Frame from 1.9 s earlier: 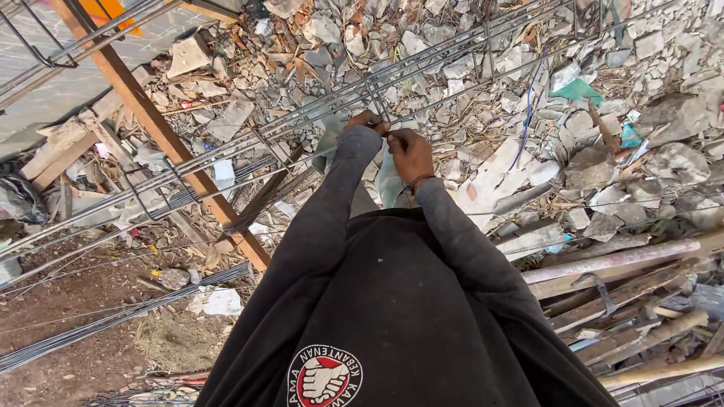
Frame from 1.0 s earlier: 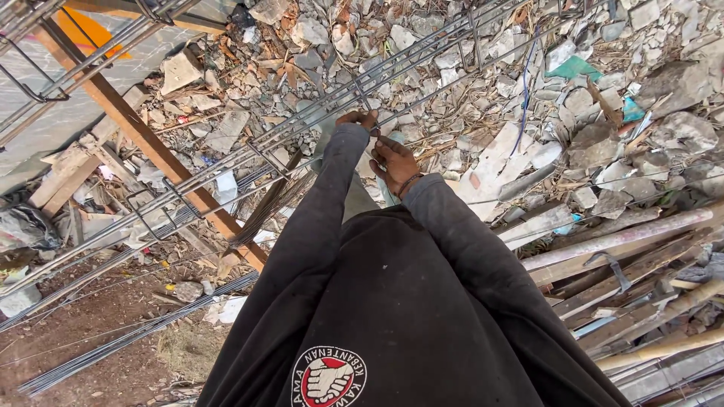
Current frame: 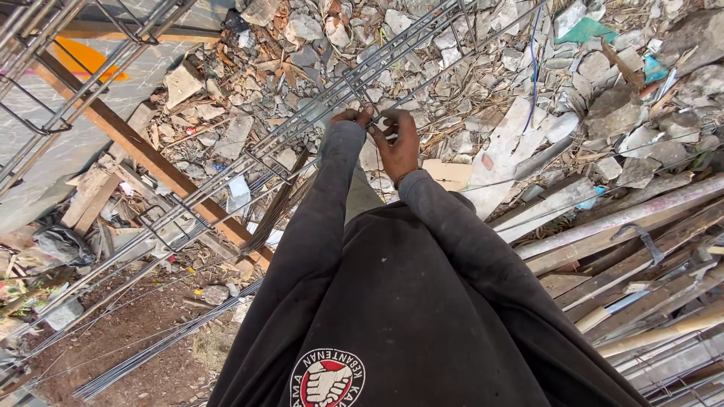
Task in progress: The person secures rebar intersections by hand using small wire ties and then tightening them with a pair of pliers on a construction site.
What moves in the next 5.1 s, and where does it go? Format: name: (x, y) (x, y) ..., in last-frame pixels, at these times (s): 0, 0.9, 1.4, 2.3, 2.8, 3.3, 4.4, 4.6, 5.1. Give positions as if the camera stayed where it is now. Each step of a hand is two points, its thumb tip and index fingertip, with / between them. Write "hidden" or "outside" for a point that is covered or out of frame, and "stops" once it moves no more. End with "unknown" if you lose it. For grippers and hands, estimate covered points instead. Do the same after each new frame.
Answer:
steel tying pliers: hidden hidden hidden hidden outside outside (387, 179) (383, 159) (380, 149)
thin tie wire: (376, 119) (380, 126) (375, 122) (378, 148) (392, 153) (376, 157) (358, 111) stops
left hand: (372, 110)/(367, 122) (377, 118)/(368, 128) (372, 111)/(375, 123) (377, 137)/(380, 147) (391, 147)/(392, 154) (377, 148)/(378, 156) (352, 103)/(344, 111) stops
right hand: (373, 130)/(383, 123) (393, 116)/(389, 122) (384, 122)/(386, 115) (372, 233)/(369, 226) outside outside (388, 187)/(379, 167) (383, 176)/(379, 155) (382, 167)/(379, 139)

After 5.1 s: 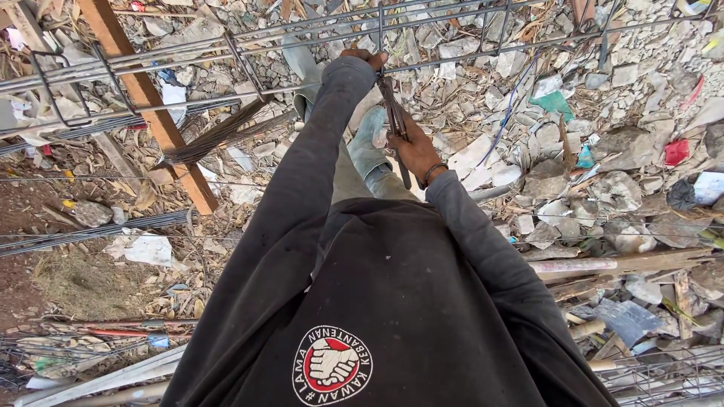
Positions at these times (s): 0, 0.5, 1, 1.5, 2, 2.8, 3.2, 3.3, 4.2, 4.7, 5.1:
steel tying pliers: (395, 119) (395, 123) (409, 109) (416, 106) (417, 133) (417, 135) (406, 142) (408, 150) (521, 192) (394, 160) outside
thin tie wire: (381, 69) (379, 71) (380, 70) (385, 76) (391, 90) (386, 88) (385, 89) (385, 91) (540, 142) (375, 147) (231, 89)
left hand: (384, 56)/(367, 61) (382, 55)/(370, 66) (382, 57)/(361, 60) (385, 56)/(374, 65) (407, 90)/(414, 103) (416, 89)/(416, 110) (421, 83)/(422, 111) (415, 88)/(418, 112) (520, 179)/(532, 169) (366, 164)/(372, 151) (233, 100)/(230, 88)
right hand: (390, 137)/(396, 107) (385, 137)/(397, 136) (405, 127)/(423, 114) (420, 123)/(434, 110) (411, 148)/(421, 142) (411, 159)/(419, 154) (412, 151)/(403, 163) (416, 150)/(415, 154) (482, 209)/(446, 182) (398, 158)/(388, 133) outside

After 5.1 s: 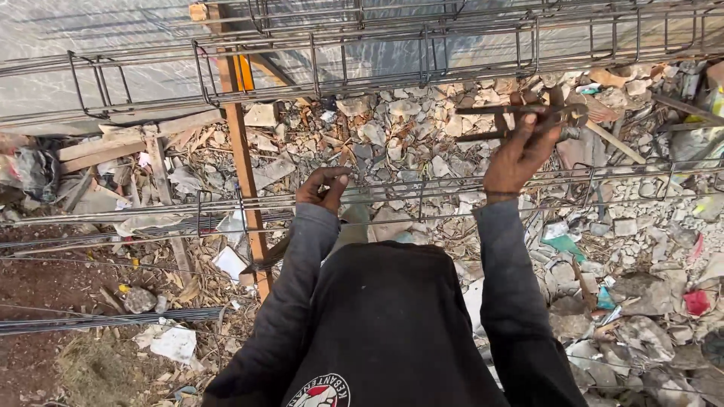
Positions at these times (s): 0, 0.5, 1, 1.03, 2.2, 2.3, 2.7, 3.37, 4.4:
steel tying pliers: (526, 119) (473, 82) hidden hidden hidden hidden hidden hidden hidden
thin tie wire: (347, 173) (342, 174) (393, 191) (396, 189) (429, 214) (422, 212) (408, 206) (421, 182) (432, 185)
left hand: (346, 180)/(347, 172) (343, 179)/(342, 179) (385, 202)/(385, 200) (388, 201)/(388, 200) (429, 161)/(410, 170) (428, 163)/(410, 173) (413, 156)/(396, 162) (415, 173)/(411, 174) (429, 179)/(417, 186)
right hand: (526, 117)/(553, 95) (431, 121)/(432, 111) (397, 183)/(387, 177) (401, 183)/(391, 176) (432, 231)/(428, 216) (429, 228)/(424, 213) (410, 214)/(407, 212) (425, 186)/(417, 185) (444, 191)/(447, 184)

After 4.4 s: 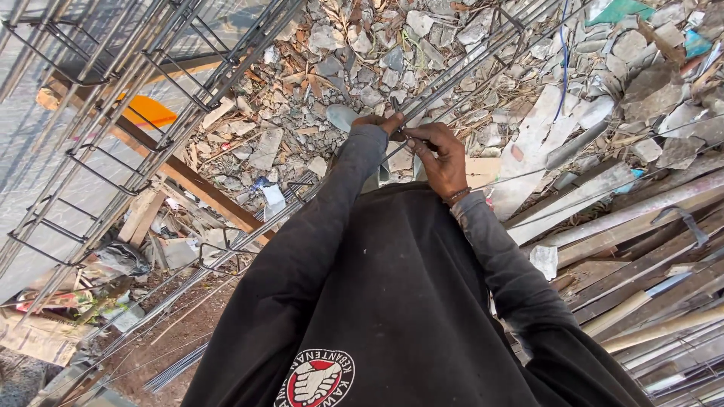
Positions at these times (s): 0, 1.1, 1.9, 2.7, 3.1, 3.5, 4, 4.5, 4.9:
steel tying pliers: hidden hidden hidden hidden hidden hidden outside outside (517, 161)
thin tie wire: (402, 130) (390, 118) (390, 111) (397, 122) (386, 117) (408, 119) (406, 113) (382, 99) (365, 65)
left hand: (399, 116)/(394, 127) (393, 115)/(390, 134) (391, 114)/(392, 123) (400, 112)/(400, 117) (401, 115)/(401, 118) (402, 127)/(404, 126) (400, 130)/(403, 113) (394, 117)/(378, 98) (369, 67)/(370, 76)
right hand: (410, 144)/(408, 133) (395, 117)/(392, 112) (396, 115)/(397, 107) (392, 137)/(395, 130) (392, 132)/(383, 123) (402, 94)/(421, 91) outside outside (511, 169)/(502, 147)

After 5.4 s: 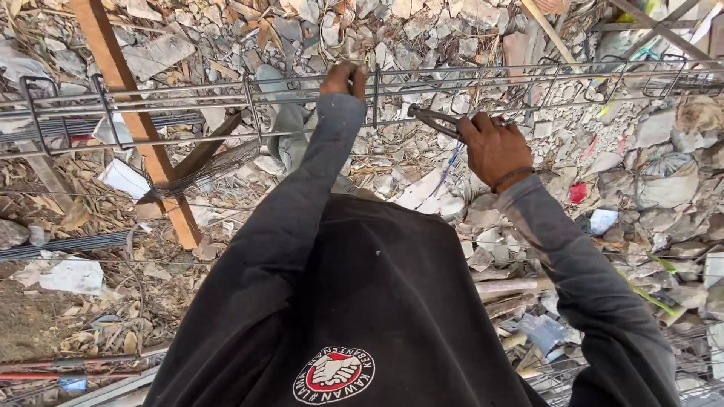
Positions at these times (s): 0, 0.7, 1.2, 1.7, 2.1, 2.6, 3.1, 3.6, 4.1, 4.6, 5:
steel tying pliers: (446, 123) (438, 87) (381, 63) (369, 58) (356, 54) (366, 69) (377, 69) (405, 37) (407, 27) (391, 15) (370, 53)
thin tie wire: (364, 70) (349, 115) (283, 114) (271, 129) (270, 130) (276, 134) (284, 143) (281, 136) stops
left hand: (365, 69)/(363, 65) (389, 110)/(386, 105) (342, 104)/(336, 94) (339, 97)/(334, 92) (339, 95)/(335, 93) (340, 94)/(335, 90) (346, 94)/(341, 93) (379, 24)/(408, 19) (384, 21)/(421, 16) (384, 14)/outside (413, 72)/(414, 84)
right hand: (471, 140)/(465, 131) (465, 91)/(441, 85) (409, 63)/(381, 59) (390, 45)/(371, 49) (377, 37)/(361, 39) (376, 71)/(389, 55) (389, 75)/(406, 59) (415, 65)/(391, 18) (393, 21)/(440, 16) outside/(345, 3) outside/(354, 9)

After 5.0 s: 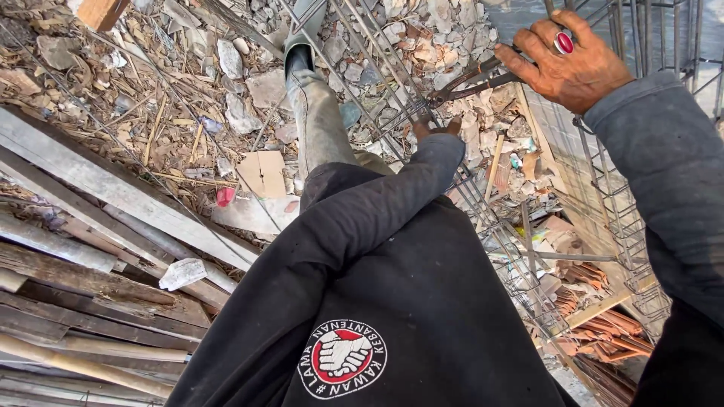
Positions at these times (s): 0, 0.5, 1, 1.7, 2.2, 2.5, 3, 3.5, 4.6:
steel tying pliers: (475, 81) (480, 75) (507, 103) (507, 83) (492, 73) (490, 85) (478, 112) (449, 151) hidden
thin tie wire: (423, 105) (423, 105) hidden hidden hidden hidden hidden hidden (355, 120)
left hand: (453, 118)/(439, 127) (451, 114)/(474, 121) (456, 73)/(484, 78) (456, 54)/(482, 56) (443, 49)/(472, 55) (438, 49)/(462, 53) (453, 71)/(447, 73) (364, 107)/(372, 103) (331, 126)/(326, 145)
right hand: (533, 55)/(499, 40) (535, 50)/(501, 34) (520, 96)/(539, 128) (526, 79)/(534, 73) (517, 72)/(530, 74) (505, 89)/(514, 71) (484, 127)/(474, 139) (462, 146)/(461, 125) (359, 113)/(349, 109)

